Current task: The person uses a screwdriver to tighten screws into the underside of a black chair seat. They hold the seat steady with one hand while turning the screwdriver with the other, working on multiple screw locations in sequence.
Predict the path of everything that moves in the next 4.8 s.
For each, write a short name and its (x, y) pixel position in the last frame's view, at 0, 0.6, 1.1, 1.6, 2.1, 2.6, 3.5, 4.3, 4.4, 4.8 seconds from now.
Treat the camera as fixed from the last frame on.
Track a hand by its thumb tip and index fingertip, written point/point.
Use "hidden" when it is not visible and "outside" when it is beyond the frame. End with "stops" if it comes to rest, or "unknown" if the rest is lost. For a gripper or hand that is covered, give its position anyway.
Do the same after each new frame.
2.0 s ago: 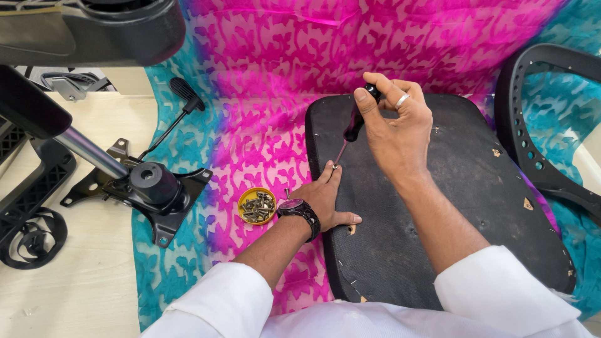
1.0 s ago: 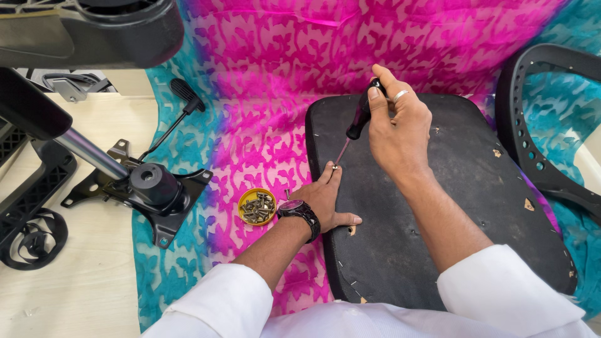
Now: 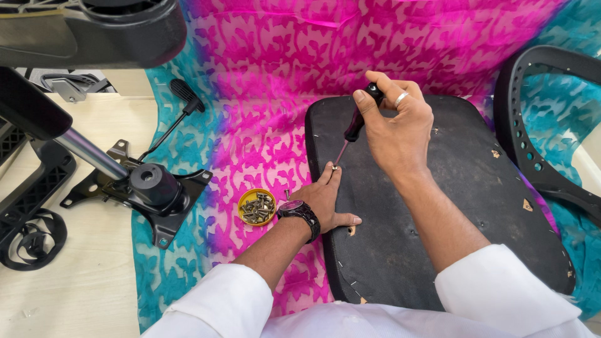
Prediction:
right hand: (358, 94)/(370, 72) (355, 94)/(368, 73) (364, 96)/(376, 75) (363, 93)/(375, 74) (355, 95)/(368, 77) (356, 93)/(368, 77) (355, 97)/(363, 74) (355, 94)/(365, 71) (360, 92)/(366, 69) (346, 96)/(357, 77)

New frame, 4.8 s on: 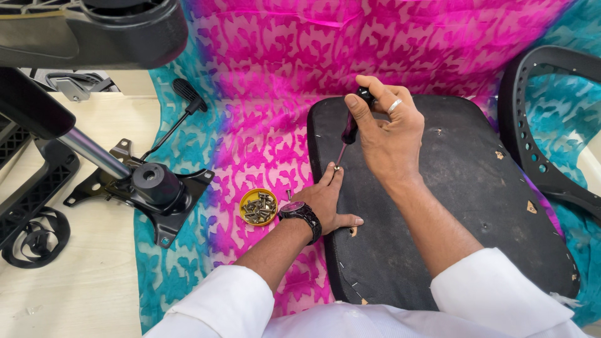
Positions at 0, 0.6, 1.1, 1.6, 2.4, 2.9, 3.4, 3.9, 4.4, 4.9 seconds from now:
right hand: (348, 97)/(359, 77) (360, 92)/(372, 74) (351, 96)/(364, 77) (355, 93)/(365, 74) (369, 91)/(382, 68) (365, 92)/(375, 72) (369, 93)/(376, 69) (358, 92)/(371, 73) (357, 92)/(369, 73) (368, 90)/(373, 69)

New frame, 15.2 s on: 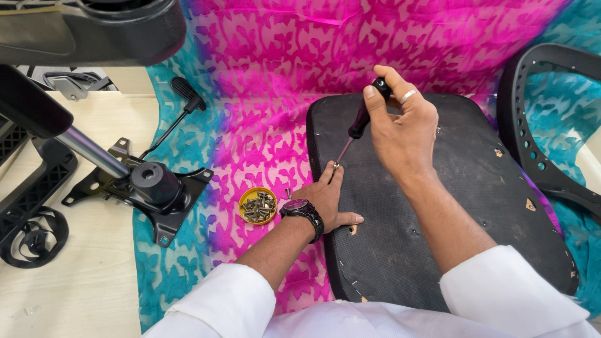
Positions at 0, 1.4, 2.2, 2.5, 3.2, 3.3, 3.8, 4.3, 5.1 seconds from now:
black-handled screwdriver: (361, 121) (354, 120) (348, 122) (348, 122) (350, 118) (349, 121) (348, 122) (352, 120) (353, 124)
right hand: (370, 89)/(379, 69) (357, 95)/(363, 68) (348, 96)/(351, 67) (344, 99)/(348, 71) (353, 89)/(357, 63) (347, 93)/(352, 67) (340, 96)/(347, 70) (349, 92)/(353, 65) (352, 95)/(358, 72)

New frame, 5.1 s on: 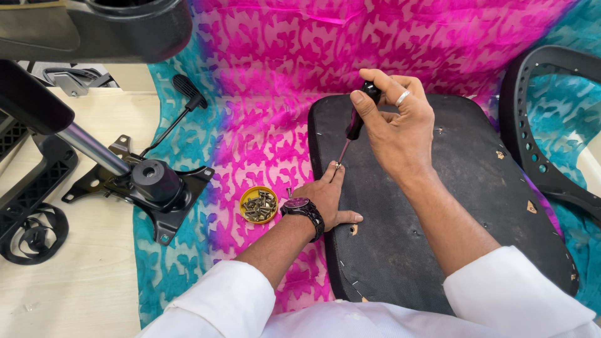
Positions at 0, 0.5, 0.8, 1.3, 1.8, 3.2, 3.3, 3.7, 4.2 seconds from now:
right hand: (356, 93)/(362, 70) (361, 99)/(376, 71) (373, 98)/(384, 74) (360, 100)/(372, 69) (355, 103)/(369, 68) (360, 99)/(374, 70) (365, 98)/(377, 66) (363, 98)/(375, 67) (369, 95)/(378, 64)

